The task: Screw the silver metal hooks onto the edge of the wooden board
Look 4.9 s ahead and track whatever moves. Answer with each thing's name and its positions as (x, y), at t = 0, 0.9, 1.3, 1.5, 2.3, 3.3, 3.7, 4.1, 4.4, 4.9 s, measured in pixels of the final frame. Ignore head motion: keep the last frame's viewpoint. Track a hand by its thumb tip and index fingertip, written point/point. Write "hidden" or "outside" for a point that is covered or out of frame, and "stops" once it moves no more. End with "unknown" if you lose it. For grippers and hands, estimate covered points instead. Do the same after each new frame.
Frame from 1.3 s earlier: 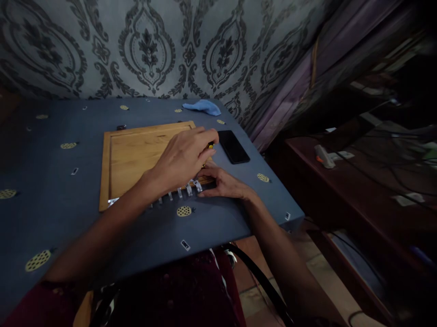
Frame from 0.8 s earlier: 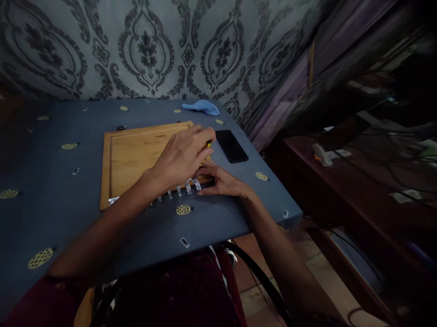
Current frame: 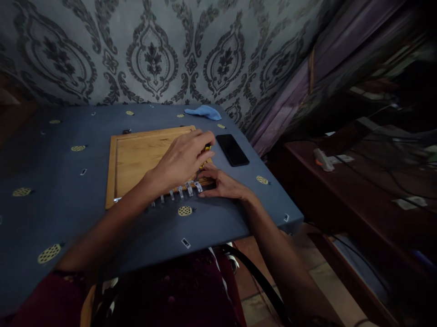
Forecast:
yellow and black screwdriver: (206, 152) (208, 152) (208, 152) (210, 152) (208, 153) (203, 163) stops
left hand: (209, 151)/(212, 150) (210, 151)/(211, 152) (210, 152)/(213, 150) (210, 151)/(212, 152) (208, 154)/(213, 151) (196, 192)/(199, 161) (196, 199)/(201, 168) (195, 199)/(201, 166) (196, 199)/(200, 169) (197, 198)/(200, 172)
right hand: (198, 197)/(195, 184) (198, 197)/(194, 183) (198, 197)/(193, 183) (198, 197)/(193, 183) (198, 197)/(193, 183) (198, 167)/(193, 155) (201, 169)/(198, 163) (201, 167)/(196, 162) (200, 164)/(199, 162) (197, 166)/(205, 165)

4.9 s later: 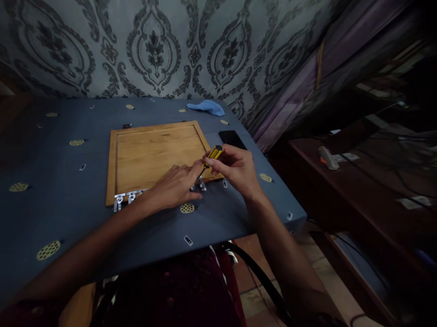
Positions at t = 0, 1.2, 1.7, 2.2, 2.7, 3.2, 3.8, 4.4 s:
right hand: (202, 163)/(209, 162) (205, 156)/(213, 149) (205, 156)/(211, 148) (210, 160)/(213, 152) (206, 158)/(212, 154) (207, 157)/(208, 153) (213, 145)/(210, 143) (204, 156)/(202, 151)

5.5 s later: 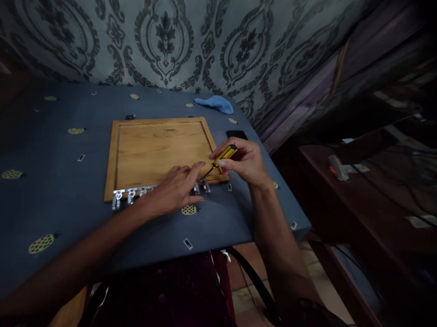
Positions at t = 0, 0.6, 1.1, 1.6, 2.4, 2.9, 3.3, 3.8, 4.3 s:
right hand: (214, 164)/(216, 158) (214, 163)/(213, 153) (215, 159)/(220, 150) (211, 162)/(216, 153) (213, 168)/(212, 162) (210, 168)/(217, 161) (209, 163)/(221, 159) (209, 164)/(220, 159) (208, 172)/(217, 163)

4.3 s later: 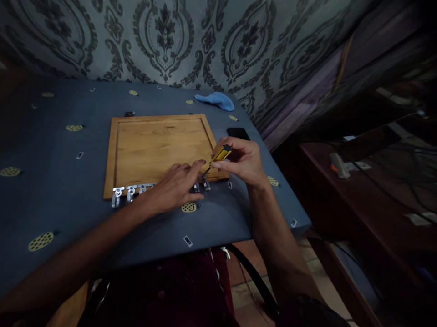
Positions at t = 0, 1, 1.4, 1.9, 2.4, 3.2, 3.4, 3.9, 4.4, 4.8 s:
yellow and black screwdriver: (216, 160) (216, 158) (217, 157) (222, 153) (220, 154) stops
left hand: (202, 197)/(206, 165) (201, 197)/(206, 165) (202, 198)/(208, 166) (201, 198)/(207, 163) (197, 196)/(201, 164) (195, 195)/(198, 166) stops
right hand: (209, 169)/(217, 160) (207, 163)/(213, 158) (207, 162)/(213, 157) (210, 154)/(216, 150) (208, 155)/(213, 152) (207, 154)/(213, 153) (207, 155)/(213, 153) (204, 163)/(215, 160) (207, 165)/(208, 157) (208, 164)/(208, 154)

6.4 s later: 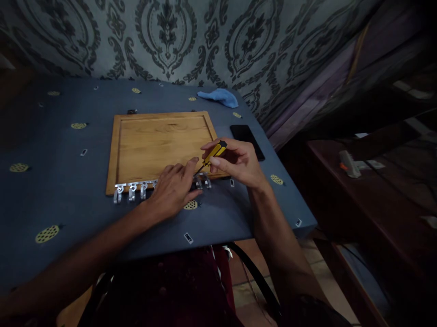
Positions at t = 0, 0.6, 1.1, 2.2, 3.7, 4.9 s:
yellow and black screwdriver: (212, 156) (210, 157) (209, 155) (210, 155) (209, 157) (203, 161)
right hand: (204, 164)/(201, 154) (199, 163)/(209, 159) (195, 155)/(214, 160) (196, 155)/(214, 160) (200, 161)/(203, 157) (195, 129)/(189, 135)

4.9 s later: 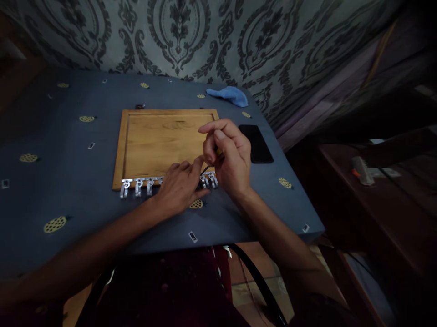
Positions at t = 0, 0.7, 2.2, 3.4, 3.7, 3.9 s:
yellow and black screwdriver: (215, 160) (220, 166) (221, 152) (220, 164) stops
right hand: (210, 127)/(202, 132) (213, 144)/(200, 146) (209, 142)/(216, 152) (230, 128)/(228, 155) (223, 136)/(228, 163) (222, 137)/(226, 162)

